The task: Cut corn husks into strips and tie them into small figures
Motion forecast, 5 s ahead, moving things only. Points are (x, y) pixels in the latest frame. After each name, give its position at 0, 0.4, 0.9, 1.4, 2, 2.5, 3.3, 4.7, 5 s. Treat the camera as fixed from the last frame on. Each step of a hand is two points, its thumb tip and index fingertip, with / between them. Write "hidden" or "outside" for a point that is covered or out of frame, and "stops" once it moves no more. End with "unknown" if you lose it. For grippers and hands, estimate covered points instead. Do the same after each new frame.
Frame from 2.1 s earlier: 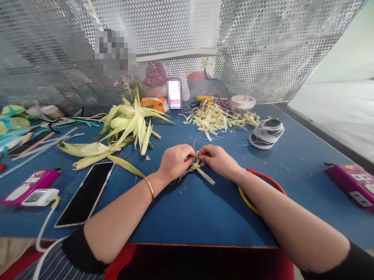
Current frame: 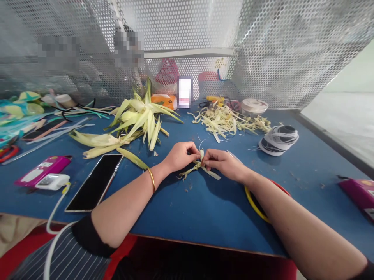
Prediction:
left hand: (200, 156)/(197, 157) (202, 154)/(198, 155) (199, 157)/(199, 159) (198, 158)/(198, 159) (203, 160)/(200, 158) (209, 161)/(205, 162) (210, 158)/(203, 159) (202, 156)/(202, 159) (203, 154)/(204, 157)
right hand: (205, 163)/(206, 165) (204, 164)/(207, 167) (206, 162)/(209, 167) (207, 163)/(208, 167) (206, 155)/(209, 158) (206, 157)/(202, 155) (208, 159)/(207, 162) (206, 160)/(200, 158) (208, 160)/(200, 156)

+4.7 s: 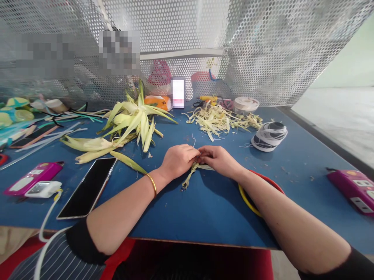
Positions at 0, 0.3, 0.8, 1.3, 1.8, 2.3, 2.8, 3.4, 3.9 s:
small tied corn husk figure: (195, 166) (197, 164) (200, 165) (202, 164) (202, 162) (199, 161) (198, 165) (193, 166) (197, 152)
left hand: (196, 156)/(197, 158) (197, 154)/(198, 157) (198, 153)/(199, 157) (199, 153)/(199, 157) (197, 158)/(196, 162) (200, 153)/(195, 155) (201, 154)/(196, 157) (200, 149)/(197, 149) (202, 149)/(202, 153)
right hand: (200, 160)/(194, 158) (203, 159)/(195, 156) (201, 157)/(200, 160) (203, 153)/(203, 158) (210, 148)/(209, 152) (202, 152)/(205, 156) (198, 155)/(204, 161) (195, 158)/(198, 164) (203, 146)/(205, 153)

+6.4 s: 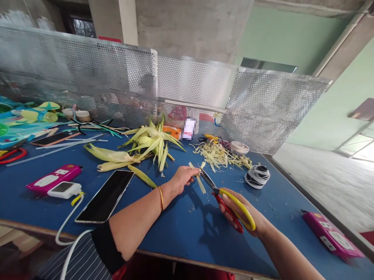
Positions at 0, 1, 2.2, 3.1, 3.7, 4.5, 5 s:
small tied corn husk figure: (198, 173) (201, 173) (191, 160) (202, 167) (209, 178) (194, 160) (191, 159)
scissors with yellow and red handles: (222, 197) (222, 198) hidden (222, 170) (220, 170) (223, 177) (217, 178)
left hand: (203, 171)/(199, 174) (201, 173)/(201, 172) (192, 160)/(192, 160) (206, 168)/(203, 168) (213, 176)/(208, 175) (196, 161)/(192, 161) (192, 161)/(190, 161)
right hand: (220, 194)/(215, 199) (212, 199)/(212, 195) unknown

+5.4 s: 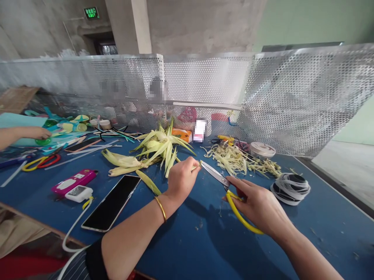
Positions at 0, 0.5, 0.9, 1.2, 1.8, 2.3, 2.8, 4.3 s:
small tied corn husk figure: (198, 165) (198, 164) (203, 165) (213, 171) (215, 175) (216, 177) (215, 179) (200, 166)
scissors with yellow and red handles: (229, 190) (229, 191) (249, 177) (241, 177) (236, 182) (238, 183) (229, 188) (228, 192)
left hand: (198, 167)/(197, 168) (198, 167)/(197, 169) (203, 166)/(197, 165) (210, 172)/(206, 167) (211, 174)/(212, 173) (210, 168)/(208, 177) (214, 177)/(214, 177) (205, 163)/(200, 162)
right hand: (225, 195)/(225, 179) (227, 194)/(226, 181) (235, 179)/(238, 169) (231, 181)/(231, 172) (226, 185)/(225, 177) (225, 186)/(231, 173) (226, 192)/(223, 178) (219, 197)/(220, 181)

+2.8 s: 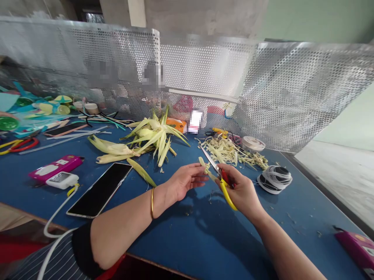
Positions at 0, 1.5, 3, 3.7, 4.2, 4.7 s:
small tied corn husk figure: (207, 169) (194, 156) (193, 155) (191, 149) stops
scissors with yellow and red handles: (220, 178) (219, 181) (229, 174) (227, 182) (226, 182) (230, 177)
left hand: (207, 167)/(206, 167) (198, 153)/(194, 152) (196, 153)/(192, 151) (193, 152)/(191, 147) stops
right hand: (217, 182)/(215, 168) (210, 186)/(212, 172) (218, 175)/(215, 168) (217, 184)/(212, 179) (215, 185)/(210, 181) (218, 180)/(215, 178)

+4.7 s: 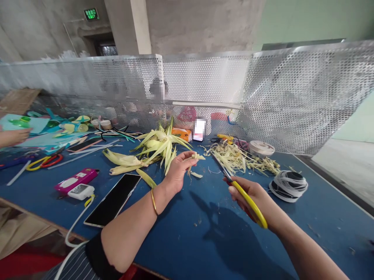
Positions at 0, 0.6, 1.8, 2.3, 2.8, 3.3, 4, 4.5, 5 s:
small tied corn husk figure: (196, 158) (202, 163) (206, 175) (207, 175) (205, 167) (214, 171) (227, 178) (220, 181) (219, 184)
scissors with yellow and red handles: (235, 184) (217, 180) (238, 195) (239, 194) (233, 193) (227, 202) stops
left hand: (199, 159)/(195, 155) (201, 159)/(200, 162) (207, 173)/(209, 174) (209, 173)/(209, 175) (205, 167)/(207, 163) (215, 174)/(214, 168) (213, 168)/(213, 168) (223, 181)/(220, 181) (229, 187)/(220, 188)
right hand: (224, 187)/(222, 186) (213, 178)/(218, 187) (232, 204)/(226, 185) (233, 199)/(229, 183) (238, 195)/(235, 185) (221, 185)/(220, 183) (223, 186)/(220, 193) (220, 186)/(219, 189) (221, 186)/(225, 194)

